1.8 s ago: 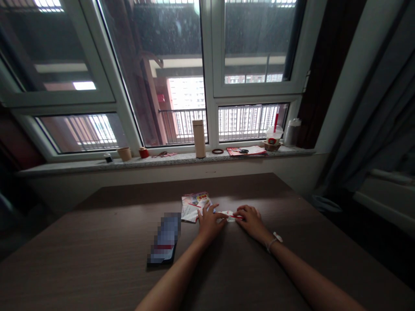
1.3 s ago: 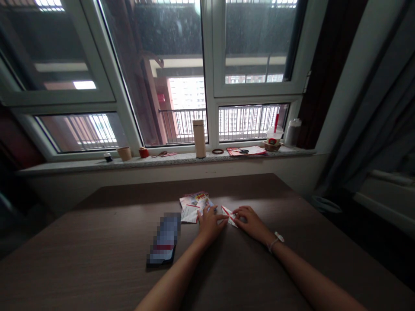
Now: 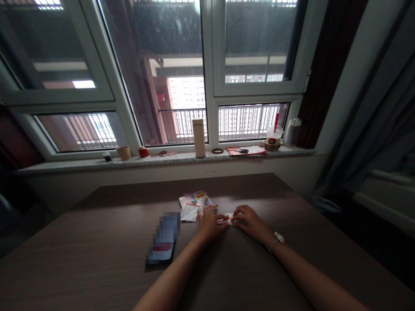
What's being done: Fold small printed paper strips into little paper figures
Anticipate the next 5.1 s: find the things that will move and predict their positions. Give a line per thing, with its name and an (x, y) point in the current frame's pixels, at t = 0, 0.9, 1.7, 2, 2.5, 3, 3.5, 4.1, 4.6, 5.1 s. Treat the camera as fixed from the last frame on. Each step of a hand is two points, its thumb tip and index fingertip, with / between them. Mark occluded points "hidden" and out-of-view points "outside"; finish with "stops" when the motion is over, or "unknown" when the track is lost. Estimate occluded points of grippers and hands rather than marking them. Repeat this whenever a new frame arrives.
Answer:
right hand: (233, 223)/(231, 222) (235, 222)/(233, 223) (235, 216)/(235, 220) (234, 217)/(234, 219) (233, 215)/(233, 220) stops

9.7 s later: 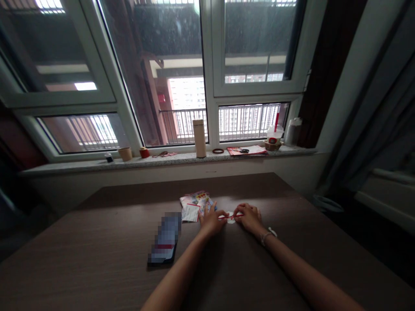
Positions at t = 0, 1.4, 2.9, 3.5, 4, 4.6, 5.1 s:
left hand: (226, 221)/(227, 216) (230, 220)/(228, 217) (226, 221)/(225, 213) (225, 220)/(225, 214) (225, 218)/(225, 208) (225, 215)/(229, 211) (226, 218)/(228, 213)

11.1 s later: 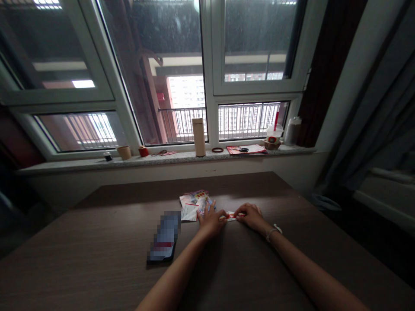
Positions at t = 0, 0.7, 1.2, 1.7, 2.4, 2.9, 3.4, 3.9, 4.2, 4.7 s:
left hand: (225, 221)/(227, 217) (230, 218)/(227, 217) (232, 216)/(227, 216) (227, 221)/(227, 217) (225, 221)/(227, 218) (229, 218)/(228, 218) (232, 217)/(228, 217) (227, 221)/(228, 217) stops

